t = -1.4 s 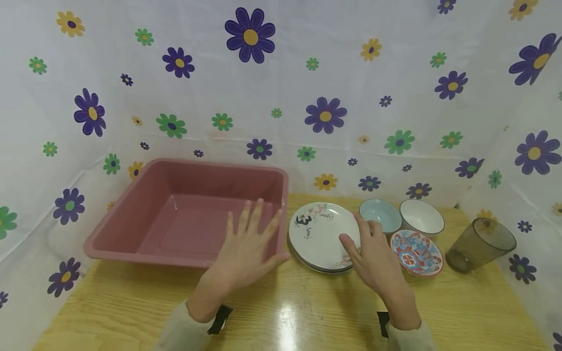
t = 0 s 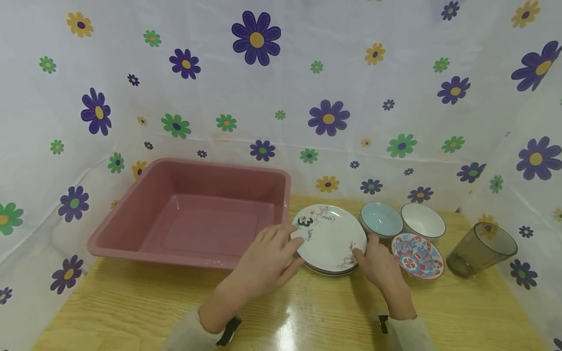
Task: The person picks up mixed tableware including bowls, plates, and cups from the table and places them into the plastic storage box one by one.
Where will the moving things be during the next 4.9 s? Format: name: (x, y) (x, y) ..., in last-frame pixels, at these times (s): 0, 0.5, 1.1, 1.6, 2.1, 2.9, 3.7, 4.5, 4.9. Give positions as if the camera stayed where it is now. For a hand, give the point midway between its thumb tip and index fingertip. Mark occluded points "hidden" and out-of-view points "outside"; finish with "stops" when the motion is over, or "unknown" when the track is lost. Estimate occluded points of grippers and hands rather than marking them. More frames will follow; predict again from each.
white plate with floral pattern: (328, 238) (328, 238) (329, 238) (330, 239) (330, 239) (330, 237) (332, 235) (334, 232) (338, 229)
right hand: (349, 240) (347, 247) (344, 250) (347, 249) (347, 247) (348, 242) (349, 235) (352, 230) (357, 228)

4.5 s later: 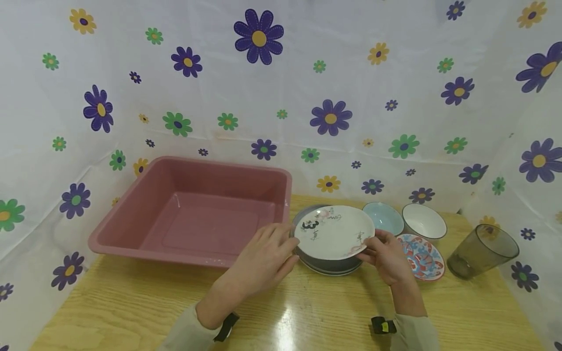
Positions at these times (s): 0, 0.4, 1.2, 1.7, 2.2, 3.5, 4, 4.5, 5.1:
white plate with floral pattern: (335, 232) (338, 229) (343, 224) (339, 224) (333, 232) (323, 248) (322, 245) (319, 244) (315, 242)
left hand: (287, 245) (288, 246) (283, 226) (275, 214) (268, 207) (272, 211) (270, 211) (267, 210) (264, 209)
right hand: (353, 230) (358, 228) (364, 225) (364, 225) (362, 227) (356, 230) (356, 227) (351, 226) (349, 225)

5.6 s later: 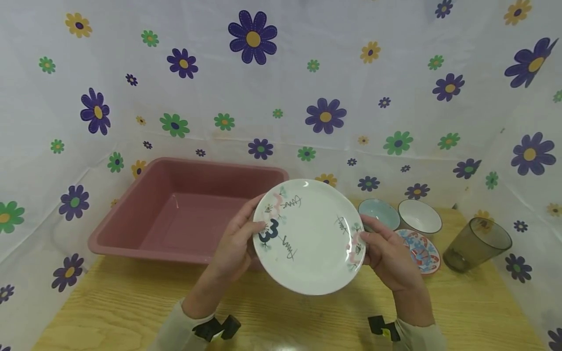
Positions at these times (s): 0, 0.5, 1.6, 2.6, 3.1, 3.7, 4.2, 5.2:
white plate with floral pattern: (309, 236) (304, 232) (276, 210) (243, 190) (218, 184) (204, 184) (193, 188) (182, 199)
left hand: (259, 205) (253, 203) (225, 189) (194, 178) (171, 176) (157, 175) (148, 176) (146, 194)
right hand: (343, 220) (341, 223) (336, 228) (311, 228) (285, 227) (274, 223) (266, 223) (270, 223)

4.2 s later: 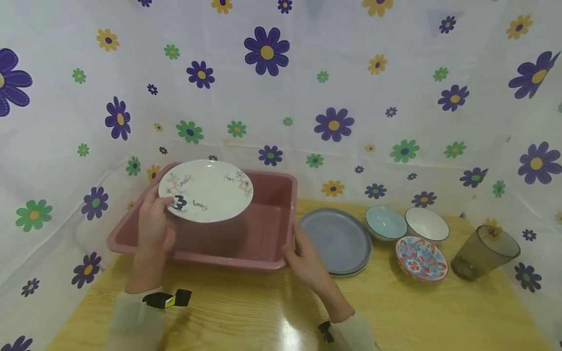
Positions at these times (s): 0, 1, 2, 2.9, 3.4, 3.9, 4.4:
white plate with floral pattern: (206, 191) (195, 202) (191, 208) (194, 212) stops
left hand: (166, 178) (161, 196) (165, 201) (170, 205) (173, 207) (175, 213) (174, 214)

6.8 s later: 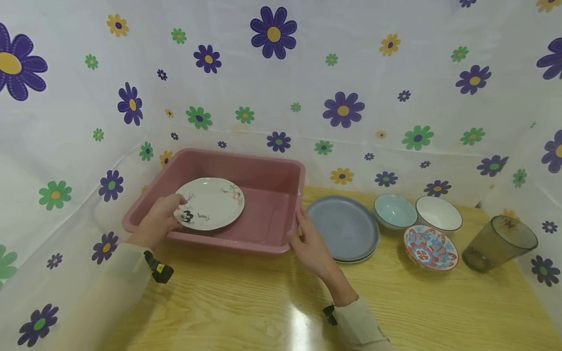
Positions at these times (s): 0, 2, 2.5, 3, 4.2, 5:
left hand: (180, 197) (181, 200) (179, 198) (178, 195) (188, 185) (192, 185)
right hand: (283, 212) (283, 215) (281, 214) (280, 213) (281, 214) (308, 221)

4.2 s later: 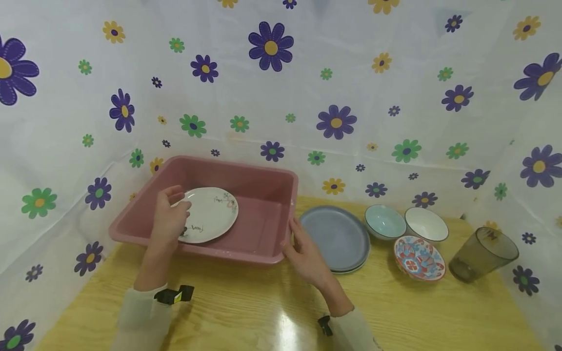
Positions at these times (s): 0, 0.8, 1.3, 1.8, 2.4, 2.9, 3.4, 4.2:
left hand: (181, 192) (186, 192) (204, 197) (229, 210) (252, 228) (267, 243) stops
right hand: (275, 222) (302, 229) (334, 229) (348, 232) (360, 237) (354, 240) (352, 245) (351, 248)

